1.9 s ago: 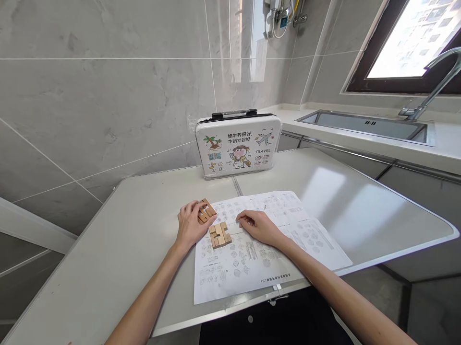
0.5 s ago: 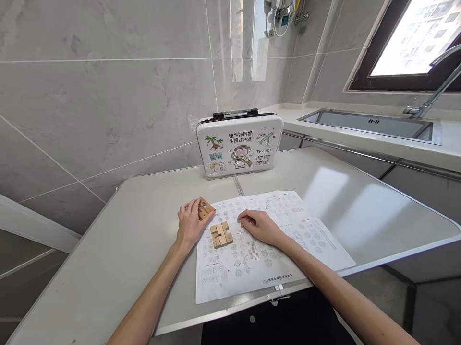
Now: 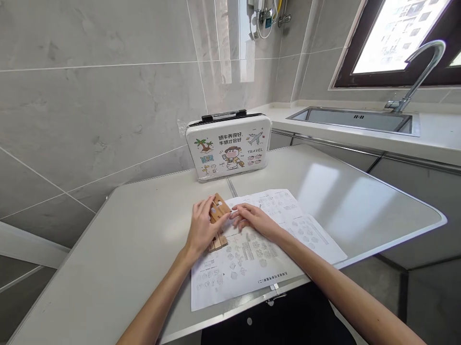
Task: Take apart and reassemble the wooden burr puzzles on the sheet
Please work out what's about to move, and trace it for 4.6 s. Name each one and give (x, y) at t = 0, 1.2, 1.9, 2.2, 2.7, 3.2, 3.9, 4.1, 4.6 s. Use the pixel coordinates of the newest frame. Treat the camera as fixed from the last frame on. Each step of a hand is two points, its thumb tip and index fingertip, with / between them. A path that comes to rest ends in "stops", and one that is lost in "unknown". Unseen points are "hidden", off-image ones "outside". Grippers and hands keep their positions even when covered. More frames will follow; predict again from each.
dark wooden notched slat: (220, 208) (260, 204) (256, 206) (255, 208) (257, 256) (257, 256) (246, 221) (238, 216) (218, 210)
dark wooden slotted slat: hidden (245, 205) (244, 205) (243, 205) (243, 205) (249, 201) (256, 196) (254, 198) (238, 212)
left hand: (228, 214)/(218, 194) (246, 218)/(232, 203) (246, 214)/(237, 211) (248, 215)/(242, 209) (247, 214)/(243, 211) (256, 229)/(245, 235) (248, 223)/(248, 227) (245, 215)/(243, 218) (229, 205)/(227, 210)
right hand: (239, 207)/(232, 213) (255, 194)/(243, 195) (252, 195)/(238, 196) (249, 196)/(238, 197) (243, 204)/(240, 198) (248, 198)/(246, 198) (256, 191)/(250, 194) (254, 193)/(251, 201) (240, 207)/(245, 216)

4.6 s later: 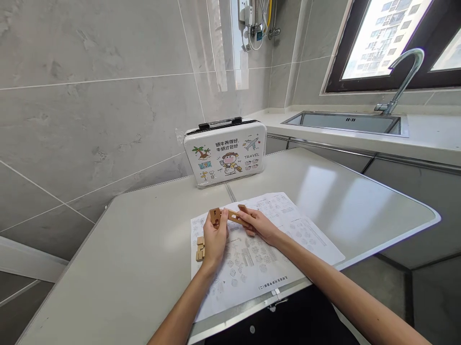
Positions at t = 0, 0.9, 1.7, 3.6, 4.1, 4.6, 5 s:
dark wooden notched slat: (215, 217) (229, 211) (239, 216) (241, 211) stops
dark wooden slotted slat: (237, 218) (242, 205) (243, 205) (240, 209) (237, 215) stops
dark wooden notched slat: (243, 209) (253, 205) (259, 203) (254, 206) stops
left hand: (228, 211)/(227, 216) (233, 212)/(236, 215) (245, 220)/(245, 223) (240, 216)/(239, 225) (238, 219)/(242, 221) (237, 218)/(240, 214) (238, 219)/(241, 216)
right hand: (238, 213)/(244, 221) (247, 203)/(246, 212) (247, 204)/(240, 204) (244, 211)/(250, 215) (242, 213)/(246, 220) stops

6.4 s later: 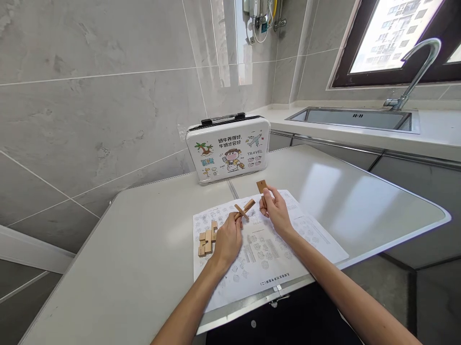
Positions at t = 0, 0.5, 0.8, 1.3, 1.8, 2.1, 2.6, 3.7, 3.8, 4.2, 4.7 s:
dark wooden notched slat: (246, 209) (242, 205) (238, 209) (242, 208) (242, 209) (243, 210) (240, 208) (239, 207) (239, 207) (250, 198) (268, 190)
dark wooden notched slat: (263, 191) (254, 188) (240, 201) (240, 206) (241, 207) (241, 208) (236, 209) hidden hidden hidden hidden
left hand: (239, 219)/(242, 220) (236, 217)/(239, 217) (234, 218)/(238, 218) (232, 222)/(238, 219) (232, 223)/(238, 219) (234, 221)/(239, 220) (235, 219)/(237, 221) (236, 218)/(236, 221) (236, 218)/(237, 221) (240, 220)/(239, 219) (245, 226)/(247, 227)
right hand: (263, 190)/(262, 194) (260, 194)/(256, 194) (248, 205)/(239, 200) (245, 207)/(239, 196) (246, 206)/(240, 196) (245, 206)/(239, 198) (244, 208)/(239, 200) (247, 203)/(247, 193) (247, 203)/(246, 194) (257, 194)/(261, 193) (273, 187)/(275, 193)

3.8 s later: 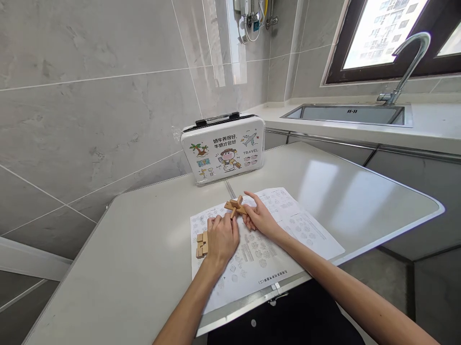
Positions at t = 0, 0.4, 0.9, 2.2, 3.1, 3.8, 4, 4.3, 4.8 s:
dark wooden notched slat: (236, 207) (247, 198) (265, 189) (275, 191) stops
light wooden notched block: (200, 245) (200, 245) (200, 245) (200, 245) (200, 245) (214, 243) (211, 244) (211, 242) (201, 230)
light wooden notched block: (211, 231) (211, 231) (211, 231) (211, 231) (211, 231) (226, 228) (225, 229) (228, 222) (203, 238)
left hand: (234, 219)/(234, 221) (237, 221)/(236, 219) (243, 226)/(245, 227) (244, 227)/(246, 229) (209, 259)/(207, 232) (222, 260)/(215, 234) (220, 260)/(213, 235) (221, 258)/(213, 235) (213, 242)/(203, 222)
right hand: (243, 203)/(243, 194) (254, 194)/(257, 192) (269, 186)/(271, 192) (253, 198)/(251, 196) (243, 215)/(238, 217) (231, 240)/(229, 229) (227, 241)/(229, 232) (230, 232)/(230, 227) (214, 239)/(209, 239)

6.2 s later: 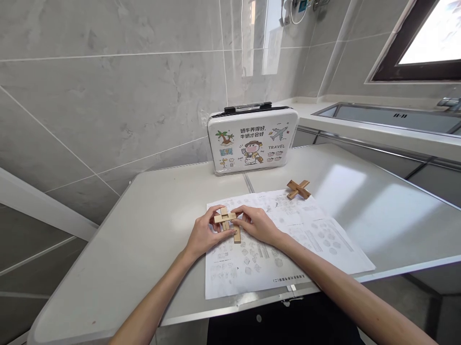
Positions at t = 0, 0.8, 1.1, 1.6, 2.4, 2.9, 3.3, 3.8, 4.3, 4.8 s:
light wooden notched block: (237, 235) (237, 235) (237, 232) (243, 233) (233, 214) (231, 216) (233, 218) hidden hidden hidden
light wooden notched block: (225, 218) (222, 212) (219, 210) (219, 210) (217, 208) (221, 212) (222, 215) (222, 217) (220, 214) (222, 219)
left hand: (235, 232)/(225, 209) (234, 227)/(224, 209) (232, 223)/(220, 206) (231, 221)/(219, 206) (232, 221)/(218, 204) (234, 227)/(221, 206) (236, 231)/(227, 210) stops
right hand: (235, 220)/(231, 215) (235, 215)/(235, 210) (232, 224)/(236, 220) (237, 225)/(236, 223) (236, 211)/(233, 204) (232, 218)/(234, 215) (231, 222)/(232, 218) (231, 225)/(231, 220) (233, 217)/(229, 211) (233, 215)/(235, 225)

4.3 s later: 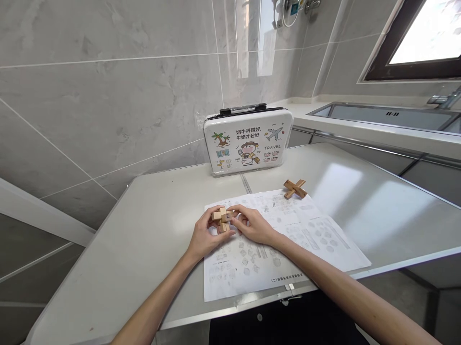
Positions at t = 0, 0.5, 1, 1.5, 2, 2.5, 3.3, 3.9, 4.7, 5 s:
light wooden notched block: (223, 219) (226, 220) (231, 205) (269, 187) (275, 188) stops
left hand: (235, 232)/(224, 209) (235, 234)/(227, 209) (229, 223)/(221, 203) (226, 218)/(223, 211) stops
right hand: (231, 219)/(227, 213) (231, 217)/(234, 227) (238, 201)/(238, 213) (266, 185)/(268, 192) (272, 186)/(273, 192) (272, 183)/(272, 191) (238, 211)/(239, 216) stops

